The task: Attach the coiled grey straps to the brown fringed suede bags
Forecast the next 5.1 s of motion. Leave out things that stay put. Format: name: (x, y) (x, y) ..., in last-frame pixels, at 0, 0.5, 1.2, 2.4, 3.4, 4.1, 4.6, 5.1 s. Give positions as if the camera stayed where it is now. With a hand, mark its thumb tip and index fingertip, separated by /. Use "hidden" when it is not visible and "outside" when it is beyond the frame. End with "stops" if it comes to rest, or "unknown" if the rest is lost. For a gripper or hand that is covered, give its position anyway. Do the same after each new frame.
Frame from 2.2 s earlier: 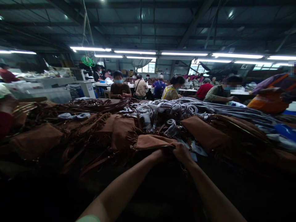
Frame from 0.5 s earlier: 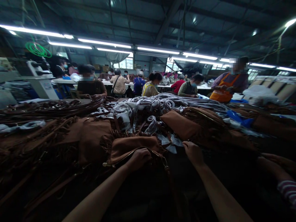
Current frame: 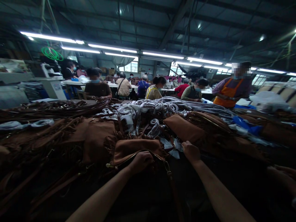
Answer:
brown fringed suede bag: (137, 152) (137, 152) (137, 150) (136, 151) (146, 147) (138, 149) (142, 149) (143, 150)
coiled grey strap: (154, 128) (154, 128) (154, 128) (154, 128) (154, 127) (128, 117) (119, 154) (114, 145)
left hand: (154, 161)/(153, 163) (153, 161)/(154, 162) (153, 162)/(154, 161) (149, 158)/(150, 158) (154, 127)/(153, 123) (133, 126)/(131, 123) (117, 160)/(127, 153) (134, 148)/(134, 148)
right hand: (182, 145)/(183, 147) (183, 143)/(182, 144) (159, 157)/(158, 157) (155, 159)/(153, 160) (152, 155)/(149, 156) stops

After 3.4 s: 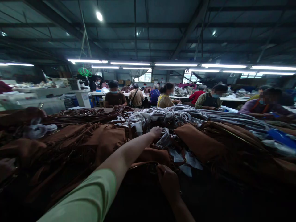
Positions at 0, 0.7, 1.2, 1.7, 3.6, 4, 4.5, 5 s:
brown fringed suede bag: (153, 158) (145, 159) (149, 160) stops
coiled grey strap: (163, 137) (137, 125) (125, 162) (122, 152) hidden (122, 156) stops
left hand: (163, 137)/(162, 133) (141, 134)/(139, 131) (123, 168)/(133, 162) (140, 157)/(140, 157) unknown

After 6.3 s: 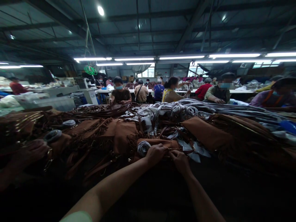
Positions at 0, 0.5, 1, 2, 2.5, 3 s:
right hand: (170, 152)/(167, 152) (169, 152)/(168, 155) (174, 145)/(173, 153) (172, 146)/(172, 145) (170, 150)/(170, 149) (169, 150)/(169, 149)

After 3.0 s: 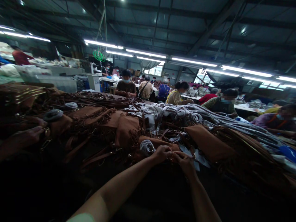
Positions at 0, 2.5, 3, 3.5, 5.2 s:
brown fringed suede bag: (159, 148) (160, 148) (168, 151) (159, 151) (210, 144)
coiled grey strap: (148, 147) (171, 156) (158, 160) hidden hidden
left hand: (174, 154)/(173, 155) (153, 154)/(153, 151) (153, 143)/(155, 143) (139, 149)/(136, 150) (122, 151)/(121, 152)
right hand: (173, 153)/(172, 153) (172, 163)/(171, 154) (168, 164)/(163, 159) (157, 164)/(155, 166) unknown

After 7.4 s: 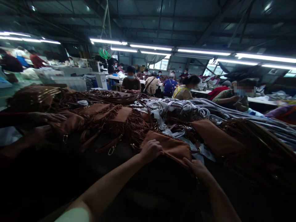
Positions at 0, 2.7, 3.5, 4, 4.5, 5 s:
brown fringed suede bag: (167, 147) (162, 141) (165, 143) stops
left hand: (165, 154)/(163, 152) (178, 158)/(180, 159) (178, 154)/(178, 154) stops
right hand: (185, 157)/(189, 166) (182, 147)/(177, 141) (215, 155)/(214, 154) (209, 150)/(208, 150) (210, 143)/(208, 141) (193, 149)/(189, 148)

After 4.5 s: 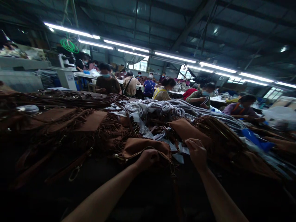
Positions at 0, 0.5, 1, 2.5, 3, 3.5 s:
left hand: (159, 159)/(160, 158) (157, 161)/(160, 159) (198, 209)/(200, 208) unknown
right hand: (187, 143)/(185, 141) (173, 152)/(169, 150) (181, 147)/(178, 146) (203, 121)/(200, 121) (225, 128)/(222, 127) (191, 168)/(187, 165)

